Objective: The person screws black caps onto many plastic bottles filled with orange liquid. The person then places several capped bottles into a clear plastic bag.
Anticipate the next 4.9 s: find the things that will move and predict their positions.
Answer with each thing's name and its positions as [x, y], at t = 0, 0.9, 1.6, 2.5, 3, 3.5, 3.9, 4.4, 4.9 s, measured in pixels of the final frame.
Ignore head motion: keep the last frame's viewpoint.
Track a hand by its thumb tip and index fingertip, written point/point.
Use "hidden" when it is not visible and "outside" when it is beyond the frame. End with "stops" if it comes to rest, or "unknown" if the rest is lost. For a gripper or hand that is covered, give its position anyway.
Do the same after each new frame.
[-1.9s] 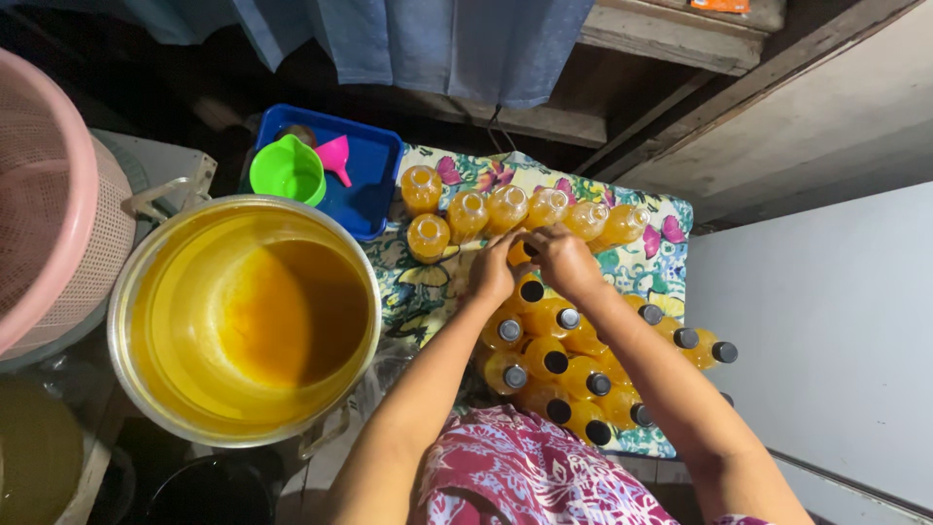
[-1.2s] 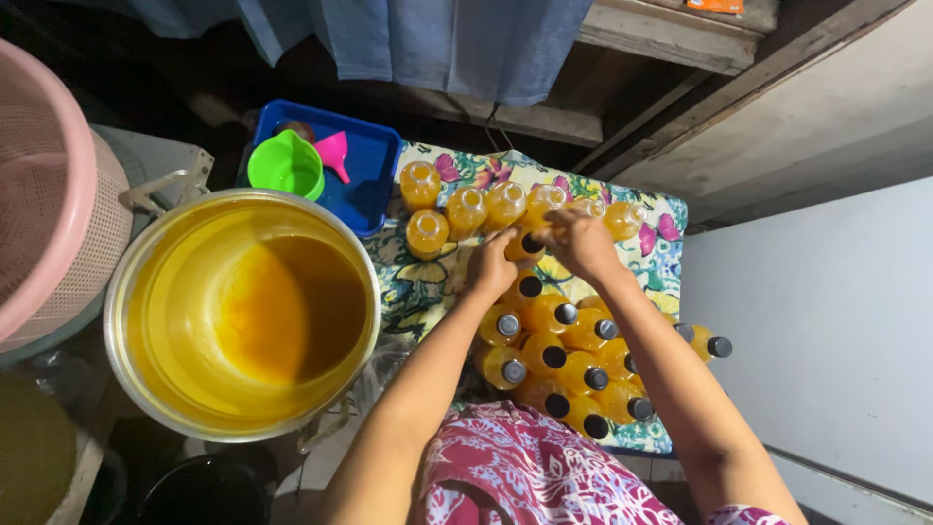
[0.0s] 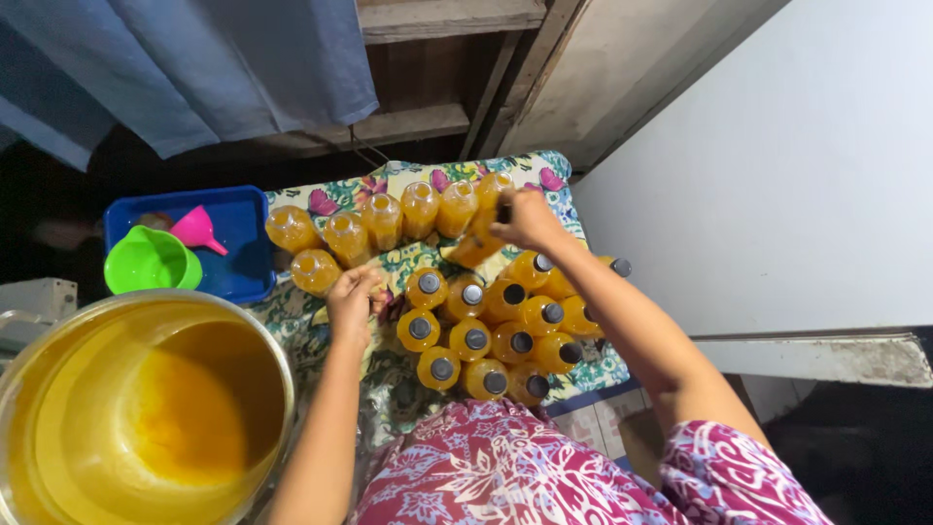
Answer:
plastic bottle of orange liquid: [481, 236] [567, 232] stops
plastic bottle of orange liquid: [315, 271] [315, 271] [315, 271] [349, 294] [360, 333] [361, 327] [363, 325] stops
black bottle cap: hidden hidden [403, 280] [403, 326] hidden hidden hidden hidden [368, 307]
left hand: [378, 267]/[372, 261] [402, 270]/[396, 263] [381, 268]/[364, 261] [372, 302]/[332, 269] [383, 320]/[369, 307] [386, 313]/[364, 288] [390, 313]/[370, 291] [399, 321]/[363, 286] [399, 320]/[366, 285]
right hand: [488, 227]/[496, 206] [568, 226]/[585, 208] [412, 297]/[399, 272] [399, 345]/[387, 319] [373, 334]/[348, 320] [382, 331]/[361, 321] [379, 333]/[358, 307] [387, 339]/[367, 319] [370, 325]/[384, 296]

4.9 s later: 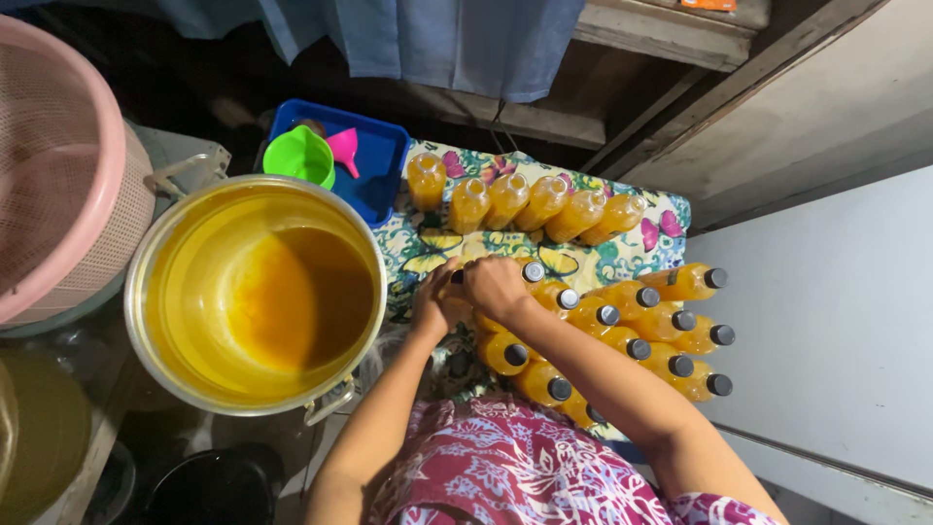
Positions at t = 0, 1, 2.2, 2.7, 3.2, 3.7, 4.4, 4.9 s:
plastic bottle of orange liquid: [455, 289] [473, 276] [480, 267] stops
clear plastic bag of caps: [449, 370] [449, 370] [408, 360] [438, 437] [416, 387] [419, 357] [416, 364] [436, 344]
black bottle cap: [458, 276] hidden [488, 261] stops
left hand: [475, 300]/[460, 256] [496, 277]/[486, 238] [398, 360]/[385, 345] [427, 410]/[431, 391] [406, 398]/[380, 381] [388, 361]/[386, 349] [413, 359]/[393, 349] [407, 352]/[404, 345]
right hand: [449, 292]/[470, 273] [483, 271]/[477, 247] [455, 368]/[447, 346] [446, 372]/[438, 361] [455, 330]/[452, 322] [455, 306]/[460, 295] [441, 328]/[426, 290] [431, 364]/[429, 339]

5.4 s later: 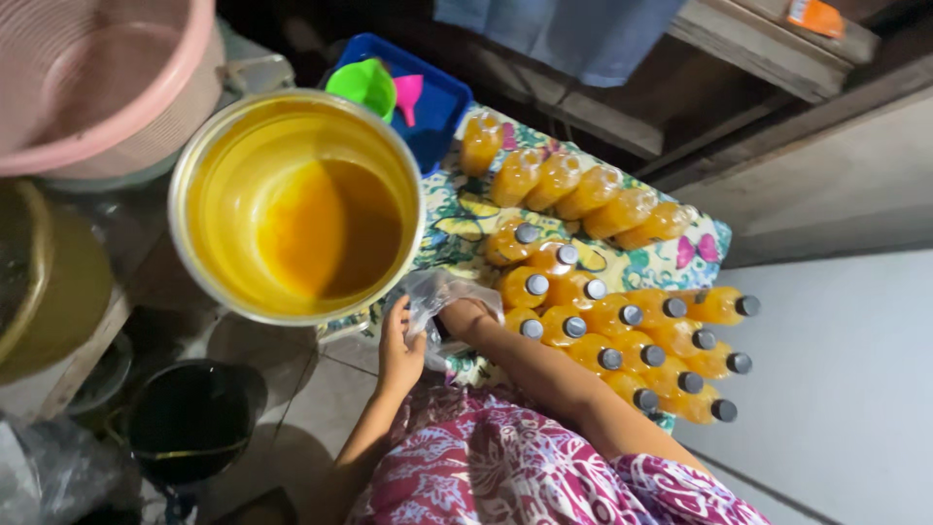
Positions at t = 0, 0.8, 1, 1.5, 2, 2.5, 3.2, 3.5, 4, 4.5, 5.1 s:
clear plastic bag of caps: [445, 309] [436, 314] [441, 307] [456, 322] [456, 289] stops
black bottle cap: hidden hidden hidden hidden hidden hidden [558, 215] [546, 168] hidden hidden hidden
handful of black bottle caps: hidden hidden hidden hidden [485, 273] [481, 281] [463, 195] hidden hidden hidden hidden
left hand: [420, 332]/[405, 299] [406, 338]/[415, 307] [412, 326]/[419, 299] [431, 297]/[432, 281] [469, 247]/[495, 253] [468, 259]/[487, 264] [466, 164]/[466, 177] [494, 160]/[485, 164] [533, 191]/[526, 160] [528, 195]/[522, 161] [529, 199]/[523, 163]
right hand: [437, 310]/[424, 290] [419, 331]/[412, 296] [432, 321]/[429, 312] [447, 290]/[440, 281] [476, 305]/[468, 279] [488, 301]/[495, 266] [557, 221]/[554, 201] [540, 181]/[544, 158] [534, 187]/[520, 152] [528, 190]/[521, 160] [523, 193]/[522, 160]

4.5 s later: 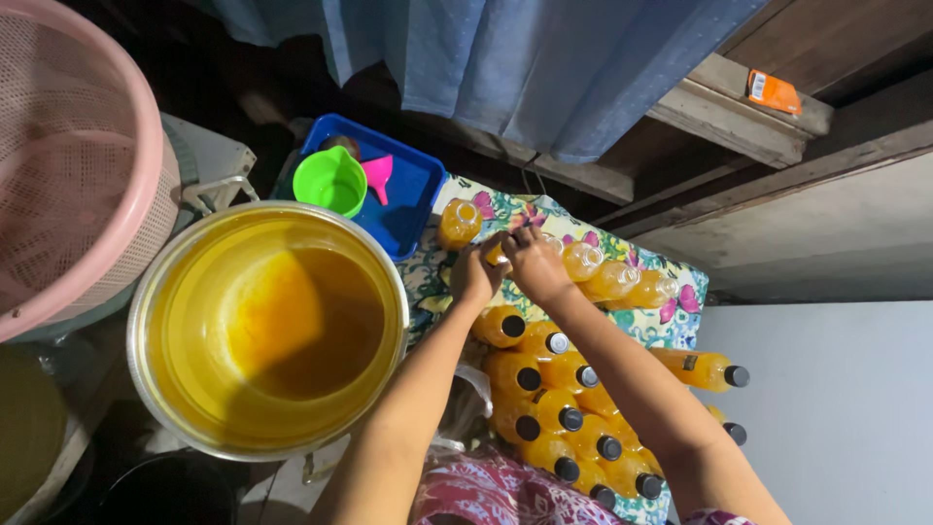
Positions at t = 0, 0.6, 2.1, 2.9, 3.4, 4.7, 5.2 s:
plastic bottle of orange liquid: [496, 251] [496, 255] [465, 347] [476, 365] stops
plastic bottle of orange liquid: [459, 223] [459, 223] [459, 223] [459, 223] [460, 219] [458, 298] [451, 295]
clear plastic bag of caps: [461, 408] [461, 408] [430, 415] [433, 424] stops
black bottle cap: hidden hidden hidden [479, 291] [514, 301] hidden hidden
left hand: [511, 262]/[502, 229] [512, 268]/[503, 232] [430, 406]/[428, 397] [475, 255]/[483, 260] [475, 238]/[444, 189] [473, 301]/[457, 259] [470, 294]/[454, 253]
right hand: [511, 260]/[501, 230] [506, 264]/[502, 231] [486, 360]/[464, 329] [476, 312]/[482, 282] [500, 314]/[511, 293] [470, 304]/[452, 270] [452, 290]/[454, 268]

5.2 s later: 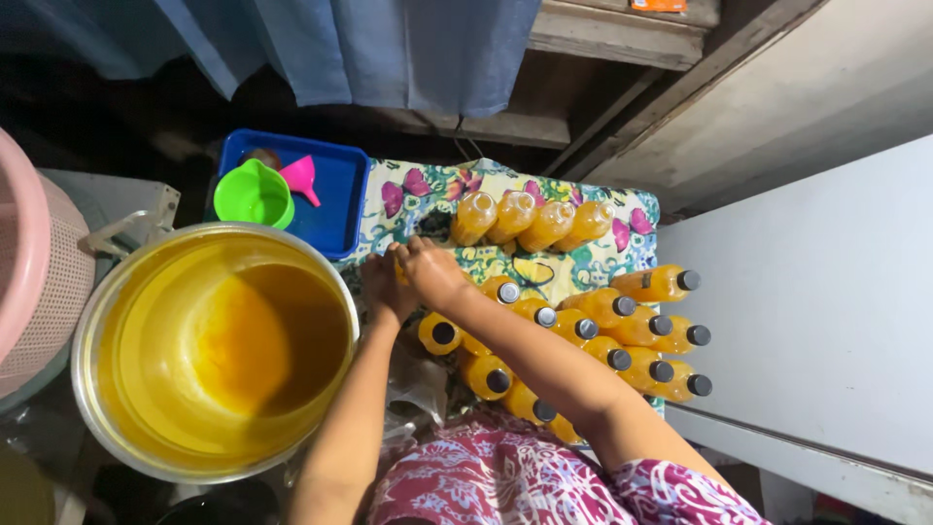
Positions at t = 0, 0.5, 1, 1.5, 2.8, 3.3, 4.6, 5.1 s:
plastic bottle of orange liquid: [402, 273] [401, 272] [405, 272] [508, 242] hidden hidden hidden hidden
black bottle cap: hidden hidden hidden [391, 280] [510, 268] [495, 206] hidden [503, 211]
left hand: [426, 268]/[398, 233] [428, 269]/[399, 234] [420, 288]/[377, 238] [407, 279]/[385, 260] [515, 278]/[499, 248] [490, 228]/[465, 171] [479, 219]/[468, 190] [423, 300]/[412, 279]
right hand: [404, 269]/[401, 247] [403, 269]/[390, 246] [408, 273]/[400, 245] [525, 244]/[540, 213] [515, 294]/[506, 265] [491, 221]/[485, 197] [465, 215]/[471, 189] [487, 226]/[489, 198]

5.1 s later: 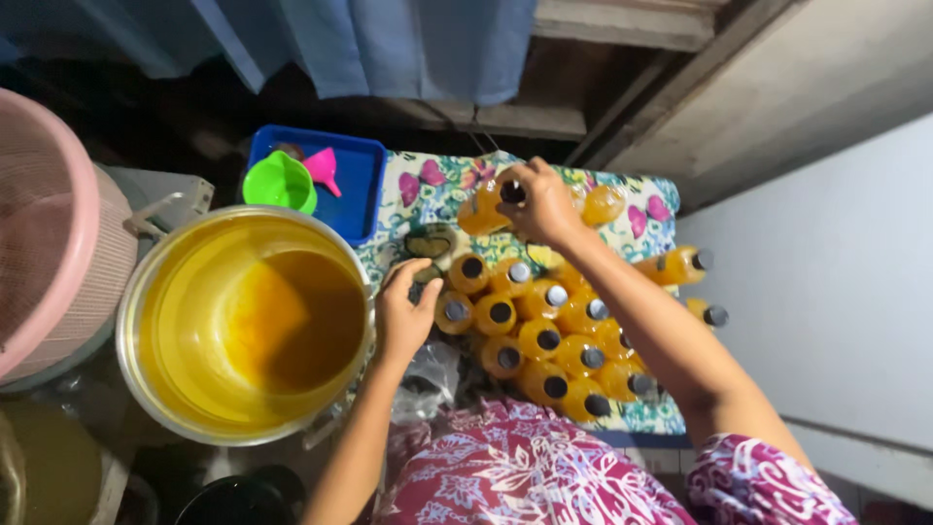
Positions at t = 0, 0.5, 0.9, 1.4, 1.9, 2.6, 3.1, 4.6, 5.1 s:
plastic bottle of orange liquid: [488, 207] [681, 395] [683, 436] [646, 383] [660, 408] stops
clear plastic bag of caps: [426, 384] [426, 384] [426, 384] [426, 384] [407, 353] [431, 400] [473, 399] [426, 358] [445, 369]
black bottle cap: [512, 191] [723, 375] [706, 426] [667, 378] [684, 405] stops
left hand: [437, 281]/[426, 261] [521, 365]/[517, 344] [547, 409]/[543, 389] [476, 415]/[466, 401] [410, 356]/[388, 347] [459, 397]/[475, 388] [433, 397]/[456, 388] [419, 275]/[445, 273] [424, 325]/[456, 306]
right hand: [499, 210]/[500, 182] [677, 371]/[689, 340] [676, 426]/[688, 402] [644, 381]/[660, 359] [501, 409]/[488, 397] [413, 403]/[407, 398] [405, 381]/[396, 376] [488, 280]/[460, 280] [432, 364]/[442, 346]

